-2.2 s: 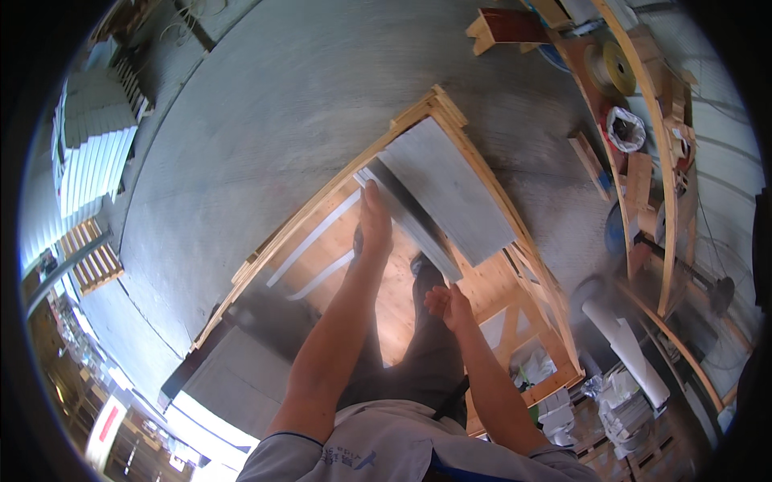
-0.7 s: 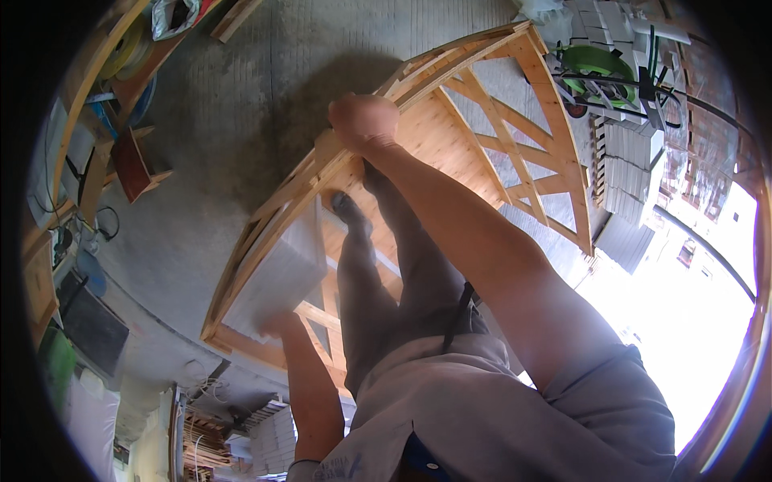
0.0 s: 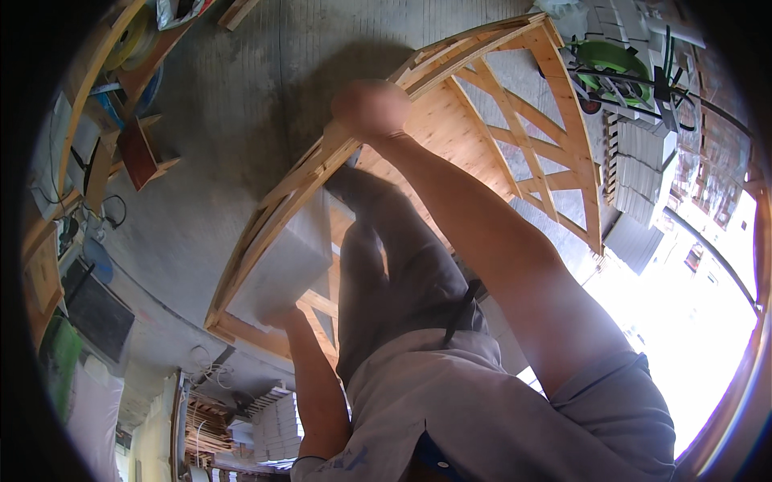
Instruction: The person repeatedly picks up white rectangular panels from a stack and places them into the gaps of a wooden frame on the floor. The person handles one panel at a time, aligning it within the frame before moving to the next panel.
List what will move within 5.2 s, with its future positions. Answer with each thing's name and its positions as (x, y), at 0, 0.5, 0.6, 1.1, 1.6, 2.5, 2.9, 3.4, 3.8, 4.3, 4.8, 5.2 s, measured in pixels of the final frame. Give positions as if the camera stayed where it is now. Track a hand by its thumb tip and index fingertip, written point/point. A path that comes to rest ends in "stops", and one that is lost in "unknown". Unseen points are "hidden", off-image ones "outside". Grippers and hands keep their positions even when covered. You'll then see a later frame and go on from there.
white rectangular stone panel: hidden hidden hidden hidden hidden (309, 285) (316, 280) (319, 277) (311, 282) (290, 263) (289, 230) (289, 230)
left hand: (260, 302)/(262, 292) (261, 313)/(263, 298) (259, 314)/(263, 297) (264, 309)/(266, 316) (274, 308)/(274, 321) (260, 320)/(278, 307) (260, 319)/(281, 305) (260, 317)/(283, 309) (259, 317)/(280, 308) (254, 312)/(270, 302) (436, 297)/(434, 296) (481, 337)/(485, 333)
right hand: (345, 95)/(354, 100) (344, 96)/(354, 101) (343, 95)/(353, 100) (347, 94)/(355, 100) (349, 94)/(355, 95) (375, 209)/(375, 205) (321, 198)/(310, 211) (321, 201)/(323, 210) (417, 174)/(422, 180) (439, 181)/(441, 184) (509, 217)/(512, 217) (541, 246)/(539, 243)

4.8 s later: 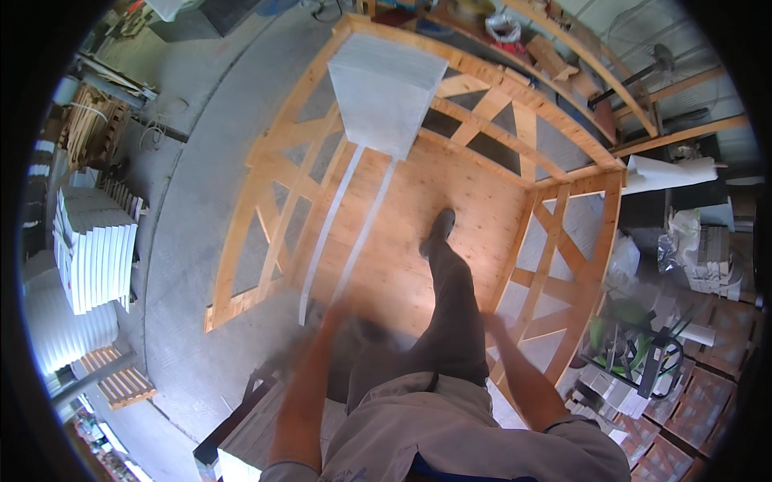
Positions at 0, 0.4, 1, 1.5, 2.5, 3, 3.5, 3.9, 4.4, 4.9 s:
left hand: (346, 301)/(343, 302) (309, 407)/(314, 411) (351, 439)/(355, 437) (403, 457)/(407, 453) outside outside outside outside stops
right hand: (478, 317)/(479, 322) (472, 378)/(471, 377) (531, 377)/(537, 375) (503, 354)/(507, 355) (355, 473)/(362, 457) (358, 473)/(366, 457) (360, 474)/(372, 460) (369, 476)/(379, 462) (366, 479)/(378, 464) (367, 480)/(375, 469)

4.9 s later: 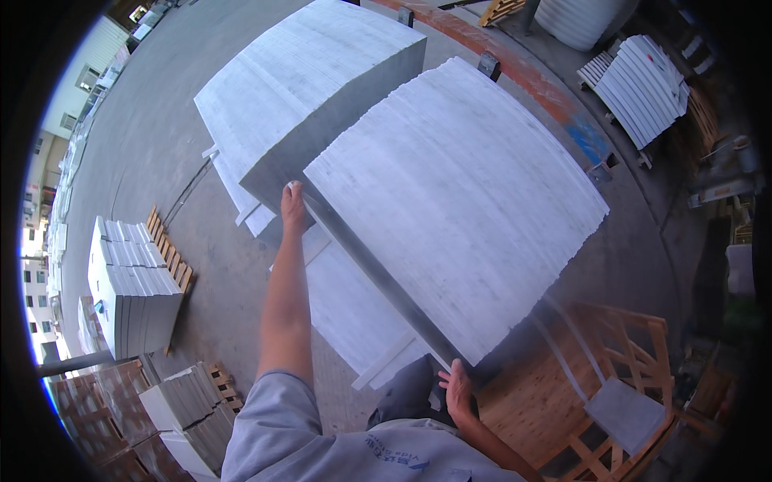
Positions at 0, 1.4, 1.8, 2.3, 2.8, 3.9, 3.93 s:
white rectangular stone panel: (372, 280) (447, 398) (516, 443) (553, 445) (598, 408) (617, 416) (618, 415)
left hand: (297, 183)/(300, 184) (419, 407)/(420, 394) (474, 433)/(471, 429) (531, 417)/(523, 416) (585, 400)/(582, 396) (620, 406)/(619, 403) (623, 404)/(621, 402)
right hand: (457, 362)/(449, 364) (509, 413)/(499, 412) (569, 461)/(562, 458) outside/(580, 479) (597, 444)/(599, 440) (614, 437)/(612, 432) (615, 434)/(613, 430)

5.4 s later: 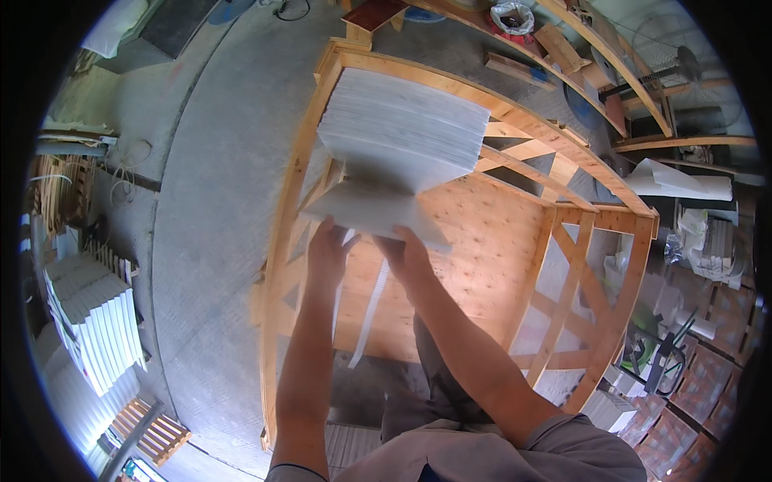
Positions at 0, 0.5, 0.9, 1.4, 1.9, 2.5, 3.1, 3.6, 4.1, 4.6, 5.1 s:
white rectangular stone panel: (376, 213) (385, 169) (379, 174) stops
left hand: (333, 225)/(336, 214) (359, 336)/(362, 332) (360, 370)/(363, 364) (349, 403)/(353, 400) (341, 233)/(346, 235) (345, 163)/(333, 153) (345, 163)/(335, 160) (348, 170)/(338, 165) (351, 171)/(340, 167) (338, 171)/(326, 165) (348, 173)/(338, 167)
right hand: (397, 227)/(391, 216) (412, 164)/(404, 162) (437, 244)/(433, 243) (481, 373)/(481, 376) (484, 375)/(480, 375) (483, 350)/(479, 353) (490, 355)/(485, 353) (497, 345)/(491, 343) (507, 336)/(499, 334) (505, 340)/(497, 338) (518, 332)/(510, 328)

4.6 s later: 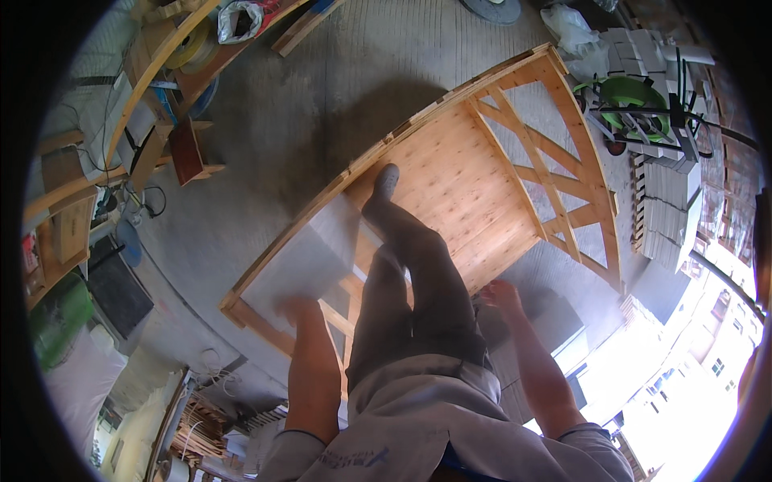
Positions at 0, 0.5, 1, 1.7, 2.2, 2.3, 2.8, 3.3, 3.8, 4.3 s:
left hand: (305, 305)/(298, 307) (309, 308)/(303, 308) (306, 306)/(302, 307) (289, 301)/(297, 301) (408, 327)/(414, 327) (440, 339)/(445, 340) (489, 363)/(491, 359) (510, 392)/(507, 391) (543, 409)/(542, 414) (568, 389)/(569, 389)
right hand: (493, 286)/(490, 282) (496, 277)/(492, 271) (496, 285)/(493, 281) (519, 257)/(513, 252) (535, 232)/(529, 228) (543, 233)/(539, 229) (537, 240)/(535, 236) (533, 267)/(536, 269) (516, 302)/(519, 303) (515, 363)/(511, 359)

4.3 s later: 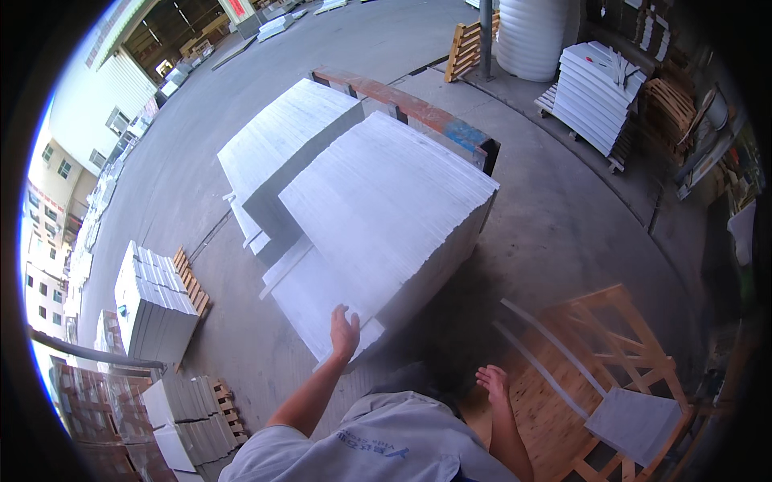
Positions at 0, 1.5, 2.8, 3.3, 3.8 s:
left hand: (354, 316)/(347, 308) (287, 197)/(291, 203) (281, 201)/(286, 204) stops
right hand: (489, 369)/(488, 365) (386, 317)/(393, 333) (378, 312)/(383, 333) stops

